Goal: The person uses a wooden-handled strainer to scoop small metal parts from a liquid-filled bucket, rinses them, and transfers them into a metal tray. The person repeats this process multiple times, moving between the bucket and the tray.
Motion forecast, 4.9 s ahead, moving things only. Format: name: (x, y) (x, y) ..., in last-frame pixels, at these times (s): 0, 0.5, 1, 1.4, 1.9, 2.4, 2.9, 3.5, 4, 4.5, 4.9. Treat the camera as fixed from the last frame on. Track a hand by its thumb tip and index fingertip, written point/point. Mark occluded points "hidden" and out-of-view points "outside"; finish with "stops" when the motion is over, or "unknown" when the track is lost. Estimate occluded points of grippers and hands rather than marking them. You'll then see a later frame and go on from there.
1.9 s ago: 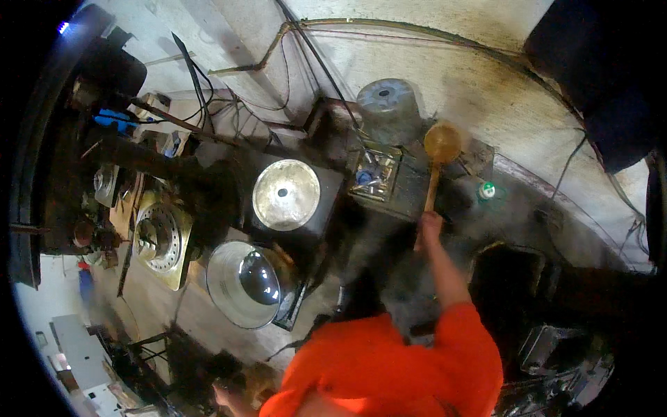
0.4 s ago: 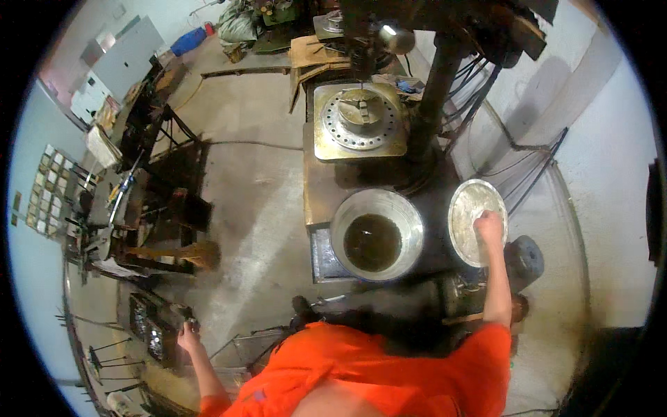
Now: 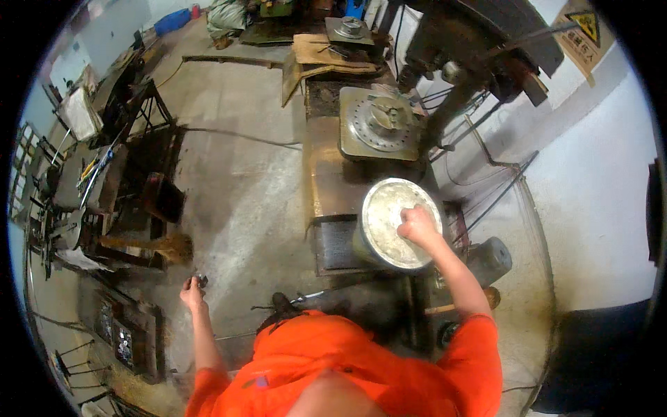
round metal pot lid: (400, 223) (393, 226) (337, 218) hidden hidden hidden hidden hidden hidden hidden hidden
small metal part: (201, 280) (188, 303) (181, 300) (166, 313) (140, 325) (100, 328) (129, 372) (171, 415) outside hidden hidden
left hand: (194, 276)/(194, 277) (183, 301)/(183, 303) (176, 301)/(178, 302) (160, 313)/(165, 315) (134, 325)/(140, 329) (97, 325)/(100, 327) (116, 345)/(118, 347) (168, 413)/(170, 412) outside unknown
right hand: (407, 227)/(409, 221) (406, 225)/(403, 216) (232, 239)/(221, 235) (205, 232)/(205, 234) (168, 213)/(171, 215) (117, 257)/(116, 258) (99, 266)/(100, 269) (92, 335)/(94, 336) (96, 366)/(99, 366) (95, 368)/(97, 368) (75, 353)/(76, 354)

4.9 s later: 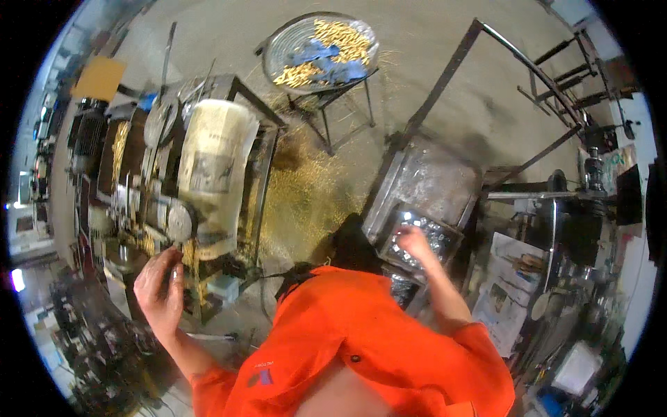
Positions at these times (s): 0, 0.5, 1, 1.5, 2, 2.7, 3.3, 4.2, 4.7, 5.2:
small metal part: (173, 256) (304, 71) hidden hidden hidden (511, 63) (509, 70) hidden hidden hidden
metal platform cart with crates of parts: (425, 214) (425, 214) (425, 214) (425, 214) (496, 172) (485, 185) (493, 128) (490, 71) (490, 59) (482, 27)
left hand: (176, 268)/(170, 254) (300, 82)/(312, 67) (443, 23)/(452, 19) (479, 29)/(486, 23) (499, 54)/(509, 53) (507, 59)/(512, 67) (511, 71)/(514, 75) (536, 87)/(536, 94) (536, 71)/(540, 82) (522, 39)/(527, 50)
right hand: (399, 241)/(396, 235) (400, 205)/(398, 197) (391, 262)/(387, 262) (395, 224)/(394, 225) (415, 180)/(413, 184) (480, 87)/(479, 90) (483, 31)/(484, 32) (484, 31)/(482, 37) (489, 21)/(486, 24) outside/(472, 1)

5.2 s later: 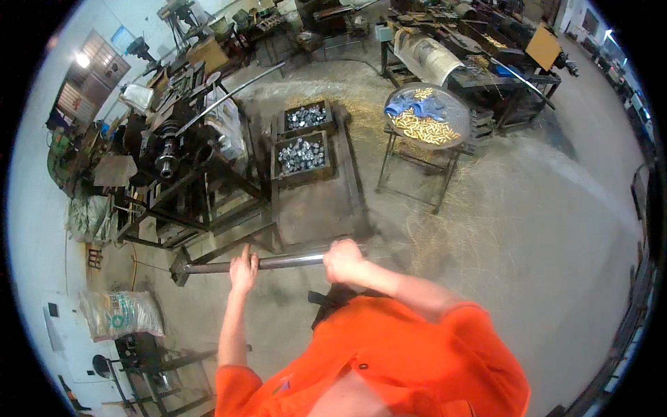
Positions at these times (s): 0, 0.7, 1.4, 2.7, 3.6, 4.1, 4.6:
metal platform cart with crates of parts: (315, 177) (312, 218) (320, 275) (344, 363) (367, 398) outside outside
left hand: (255, 256)/(247, 247) (258, 320)/(251, 309) (281, 399)/(275, 391) outside outside outside outside
right hand: (337, 272)/(339, 267) (346, 340)/(349, 335) outside/(366, 411) outside outside outside outside

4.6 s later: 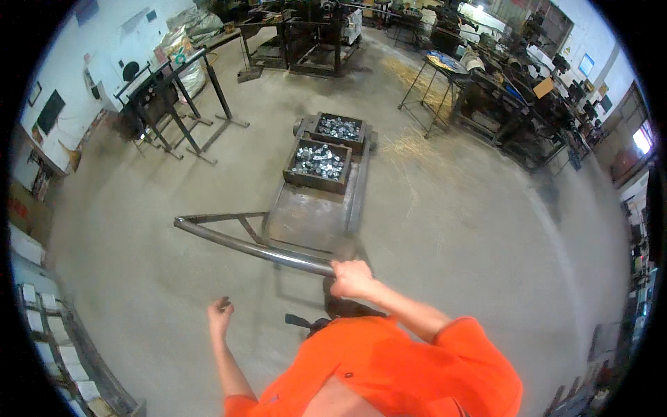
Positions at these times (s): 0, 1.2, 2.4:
small metal part: (223, 303) outside outside
metal platform cart with crates of parts: (320, 188) (257, 383) outside
left hand: (230, 307)/(227, 298) outside unknown
right hand: (342, 283)/(341, 271) outside unknown

